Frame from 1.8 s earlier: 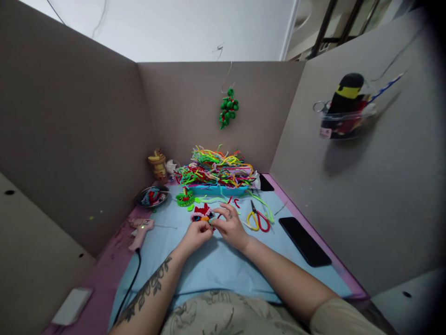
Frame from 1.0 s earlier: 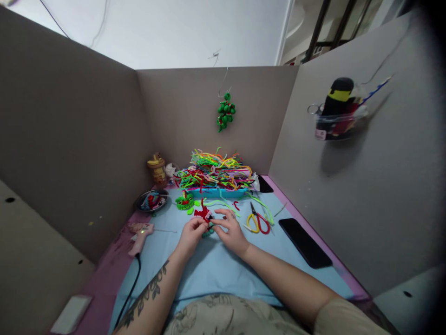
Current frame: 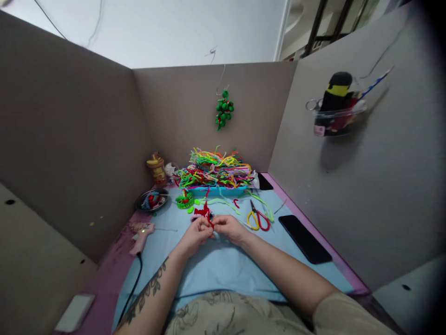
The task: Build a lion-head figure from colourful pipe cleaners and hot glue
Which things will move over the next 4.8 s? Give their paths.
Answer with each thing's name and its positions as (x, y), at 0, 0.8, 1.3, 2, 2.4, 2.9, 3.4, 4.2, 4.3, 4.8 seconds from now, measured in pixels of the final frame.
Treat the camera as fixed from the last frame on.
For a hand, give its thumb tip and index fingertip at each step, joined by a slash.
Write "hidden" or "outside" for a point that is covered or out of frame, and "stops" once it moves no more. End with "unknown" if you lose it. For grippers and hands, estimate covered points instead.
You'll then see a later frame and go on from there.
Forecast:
long red pipe cleaner: (209, 220) (212, 222) (212, 223) (212, 227) (211, 224) (211, 224) (211, 229) (210, 223) (212, 221) (214, 221)
left hand: (215, 229)/(210, 226) (214, 228)/(211, 233) (212, 229)/(214, 227) (211, 223)/(212, 231) (211, 224)/(209, 230) (209, 224)/(208, 232) (210, 230)/(205, 237) (208, 229)/(212, 227) (206, 228)/(211, 221) (210, 229)/(214, 227)

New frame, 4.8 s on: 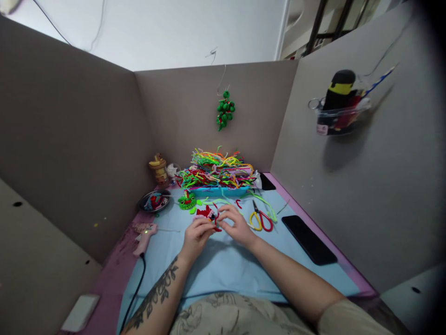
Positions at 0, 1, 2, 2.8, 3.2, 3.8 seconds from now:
left hand: (212, 231)/(216, 228) (212, 227)/(215, 225) (210, 221)/(210, 228) (213, 226)/(212, 231) stops

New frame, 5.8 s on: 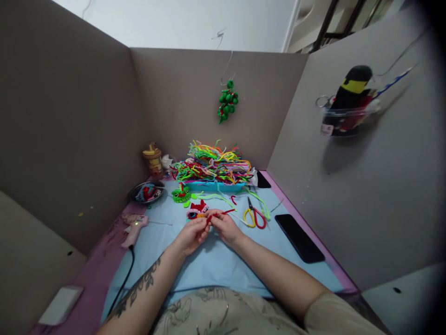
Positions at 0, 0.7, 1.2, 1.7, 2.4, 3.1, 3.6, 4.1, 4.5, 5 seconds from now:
left hand: (209, 221)/(209, 224) (211, 222)/(210, 223) (209, 218)/(208, 220) (212, 225)/(209, 228) (209, 218)/(210, 224) (213, 220)/(210, 220) (210, 219)/(209, 221) (206, 215)/(204, 215) (207, 220)/(208, 220) (211, 219)/(211, 227)

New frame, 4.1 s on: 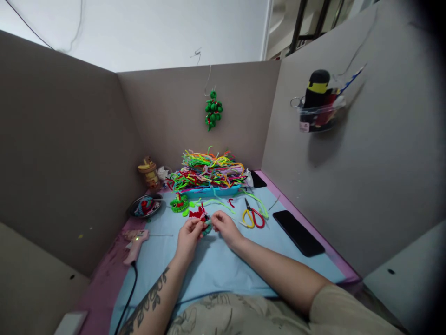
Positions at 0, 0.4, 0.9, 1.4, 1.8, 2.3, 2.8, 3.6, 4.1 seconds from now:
long red pipe cleaner: (207, 219) (207, 223) (206, 225) (209, 230) (205, 226) (204, 225) (204, 223) (206, 223) (206, 228)
left hand: (204, 222)/(202, 222) (206, 227)/(206, 227) (209, 225)/(210, 233) (202, 228)/(205, 222) (205, 225)/(206, 226) (206, 228)/(205, 229) (206, 227)/(202, 222) (206, 225)/(207, 228) (205, 229)/(202, 231)
right hand: (210, 217)/(211, 221) (209, 224)/(207, 223) (208, 225)/(208, 229) (207, 223)/(206, 231) (205, 228)/(209, 230) (207, 227)/(205, 227) (208, 224)/(206, 223) (207, 225)/(206, 224) (205, 230)/(202, 226)

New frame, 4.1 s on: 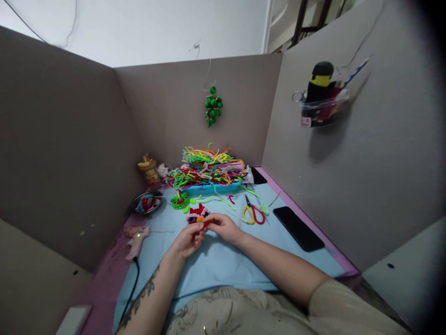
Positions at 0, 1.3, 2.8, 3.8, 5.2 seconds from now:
right hand: (206, 227)/(202, 223) (207, 227)/(205, 218) (210, 222)/(208, 218) (206, 230)/(206, 222) (208, 221)/(210, 219)

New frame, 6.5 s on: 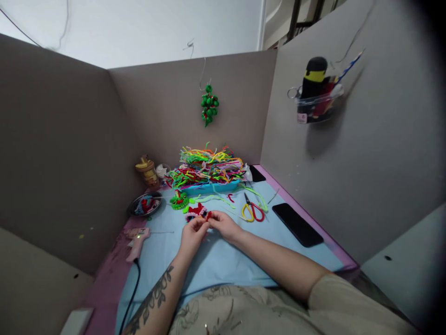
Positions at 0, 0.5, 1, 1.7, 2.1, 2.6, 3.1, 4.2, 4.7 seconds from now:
long red pipe cleaner: (208, 217) (208, 219) (208, 220) (208, 216) (208, 216) (206, 223) (197, 219) (204, 224) (211, 234)
short red pipe cleaner piece: (229, 197) (229, 197) (229, 197) (229, 197) (229, 197) (229, 197) (229, 197) (213, 216) (210, 224)
left hand: (209, 222)/(207, 225) (207, 221)/(206, 228) (209, 228)/(207, 231) (209, 221)/(209, 227) (207, 219)/(206, 227) (206, 222)/(205, 222) (197, 218)/(193, 217) (204, 222)/(202, 220) (212, 230)/(212, 228)
right hand: (206, 220)/(207, 222) (206, 219)/(209, 222) (207, 224)/(205, 223) (207, 218)/(208, 222) (208, 218)/(209, 222) (210, 221)/(210, 221) (235, 199)/(234, 200) (213, 219)/(210, 217) (211, 221)/(211, 224)

